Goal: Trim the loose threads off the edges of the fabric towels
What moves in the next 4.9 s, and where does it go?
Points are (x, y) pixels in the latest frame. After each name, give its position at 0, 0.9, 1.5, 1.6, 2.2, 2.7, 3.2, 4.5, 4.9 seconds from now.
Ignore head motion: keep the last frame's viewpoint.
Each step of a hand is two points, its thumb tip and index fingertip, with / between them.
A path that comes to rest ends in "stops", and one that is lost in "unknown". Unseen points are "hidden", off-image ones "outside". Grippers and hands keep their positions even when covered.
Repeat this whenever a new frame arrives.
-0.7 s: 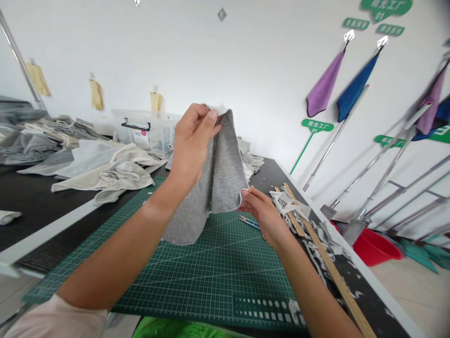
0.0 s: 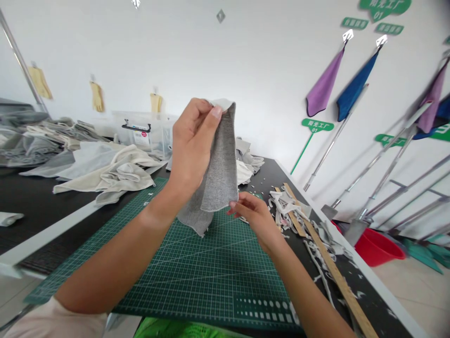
gray fabric towel: (216, 174) (208, 194) (222, 230) (223, 229) (226, 232) (226, 231) (219, 210) (241, 162) (248, 169)
left hand: (221, 110)/(217, 122) (201, 132)/(197, 131) (249, 184)/(244, 189) (250, 182)/(246, 185) (254, 186)/(251, 186) (253, 181)/(252, 182) (243, 137)/(243, 136) (187, 117)/(189, 113) (188, 120)/(190, 121)
right hand: (232, 201)/(231, 202) (272, 169)/(269, 165) (250, 180)/(250, 176) (253, 181)/(253, 178) (256, 183)/(254, 182) (255, 188)/(253, 184) (222, 217)/(220, 217) (320, 157)/(313, 155) unknown

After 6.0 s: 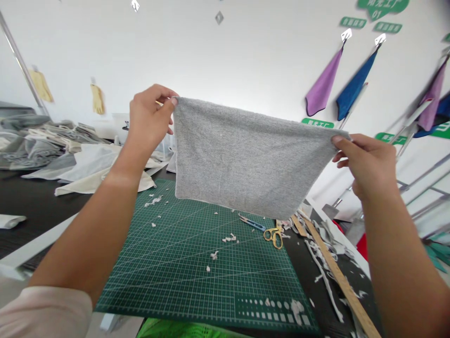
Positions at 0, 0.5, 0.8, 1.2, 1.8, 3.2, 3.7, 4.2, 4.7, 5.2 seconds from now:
gray fabric towel: (245, 158) (241, 167) (237, 179) (234, 172) (220, 229) (216, 223) (209, 222) (197, 222) (191, 222) (195, 219)
left hand: (182, 100)/(179, 100) (173, 113)/(173, 112) (177, 124)/(177, 126) (169, 138)/(172, 138) (158, 214)/(157, 219) (197, 219)/(196, 219) (197, 210)/(195, 213) (191, 194)/(192, 209) (191, 207)/(186, 211) unknown
right hand: (335, 142)/(335, 146) (333, 145)/(347, 152) (311, 155)/(316, 160) (309, 170)/(305, 170) (287, 229)/(286, 233) (260, 213)/(260, 215) (237, 201)/(241, 200) (192, 199)/(197, 196) (195, 207)/(197, 206) (217, 217)/(223, 220)

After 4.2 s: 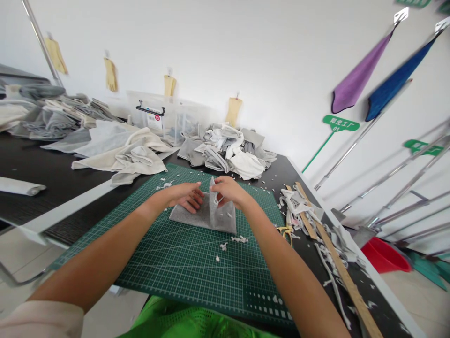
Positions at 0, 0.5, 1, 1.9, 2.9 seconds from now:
left hand: (205, 183)/(204, 198) (204, 197)/(198, 199) unknown
right hand: (206, 188)/(211, 186) (208, 196)/(210, 195) (228, 208)/(234, 213) (224, 189)/(226, 189) (219, 197)/(220, 198)

